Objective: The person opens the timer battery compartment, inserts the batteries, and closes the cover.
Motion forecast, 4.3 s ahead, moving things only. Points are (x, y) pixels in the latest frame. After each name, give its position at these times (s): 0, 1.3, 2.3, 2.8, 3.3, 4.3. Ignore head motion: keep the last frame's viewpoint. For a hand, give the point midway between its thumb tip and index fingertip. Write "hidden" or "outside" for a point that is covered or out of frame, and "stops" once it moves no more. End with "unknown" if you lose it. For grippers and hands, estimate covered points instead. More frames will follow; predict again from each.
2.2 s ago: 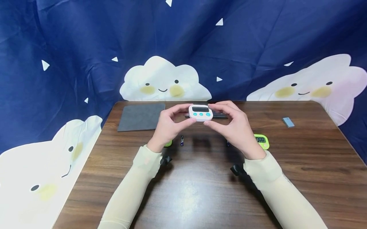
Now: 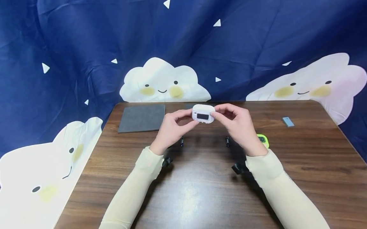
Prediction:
white digital timer with blue buttons: (203, 114) (203, 118) (200, 112) (198, 113) (202, 123) (203, 124)
left hand: (202, 117) (202, 120) (200, 114) (199, 114) (203, 123) (205, 124)
right hand: (216, 112) (213, 115) (209, 114) (209, 116) (213, 119) (214, 119)

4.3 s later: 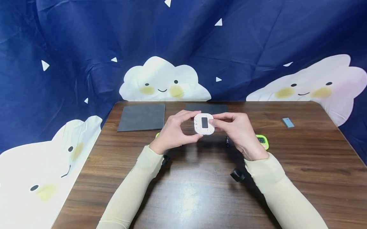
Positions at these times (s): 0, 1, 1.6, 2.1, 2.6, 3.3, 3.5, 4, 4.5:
white digital timer with blue buttons: (204, 124) (203, 122) (201, 119) (198, 117) stops
small white battery cover: (211, 125) (219, 125) (227, 161) stops
small black and blue battery: (227, 142) (227, 142) (227, 142) (227, 142) (227, 142) (227, 142) (227, 141) (227, 142) (219, 124)
left hand: (205, 124) (204, 122) (202, 120) (199, 118) stops
right hand: (214, 119) (223, 121) (231, 159) (234, 161) (234, 154) (232, 140) (231, 141) (232, 142) (222, 125)

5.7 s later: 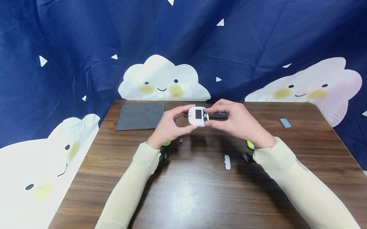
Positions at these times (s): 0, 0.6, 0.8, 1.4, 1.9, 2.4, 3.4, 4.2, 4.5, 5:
small white battery cover: (227, 162) (227, 162) (227, 162) (227, 162) (227, 162) (227, 162) (228, 162) (228, 161) (227, 162) (226, 150)
right hand: (210, 118) (211, 114) (210, 115) (210, 116) (210, 117) (214, 115) (230, 162) (231, 163) (231, 163) (229, 150)

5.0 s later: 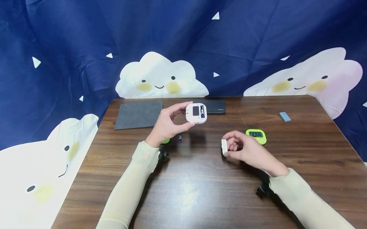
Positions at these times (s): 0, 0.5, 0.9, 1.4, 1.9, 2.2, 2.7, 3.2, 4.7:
small white battery cover: (224, 146) (210, 112) (207, 112) (205, 114) (204, 113) (204, 113) (205, 115) (205, 115) hidden
right hand: (228, 146) (214, 114) (211, 111) (208, 113) (211, 105) (210, 108) (211, 110) stops

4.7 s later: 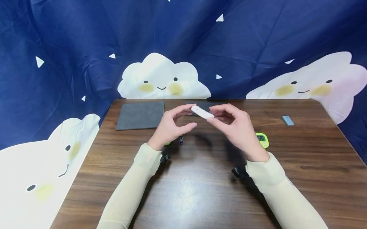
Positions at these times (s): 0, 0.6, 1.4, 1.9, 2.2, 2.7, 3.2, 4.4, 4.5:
white digital timer with blue buttons: (202, 113) (204, 115) (203, 116) (204, 114) (205, 115) (205, 115) (210, 122) (214, 138) (214, 138)
left hand: (200, 115) (203, 117) (201, 118) (202, 117) (202, 117) (202, 117) (208, 125) (211, 140) (211, 140)
right hand: (213, 114) (217, 110) (214, 115) (214, 117) (215, 117) (215, 117) (219, 125) (223, 139) (223, 139)

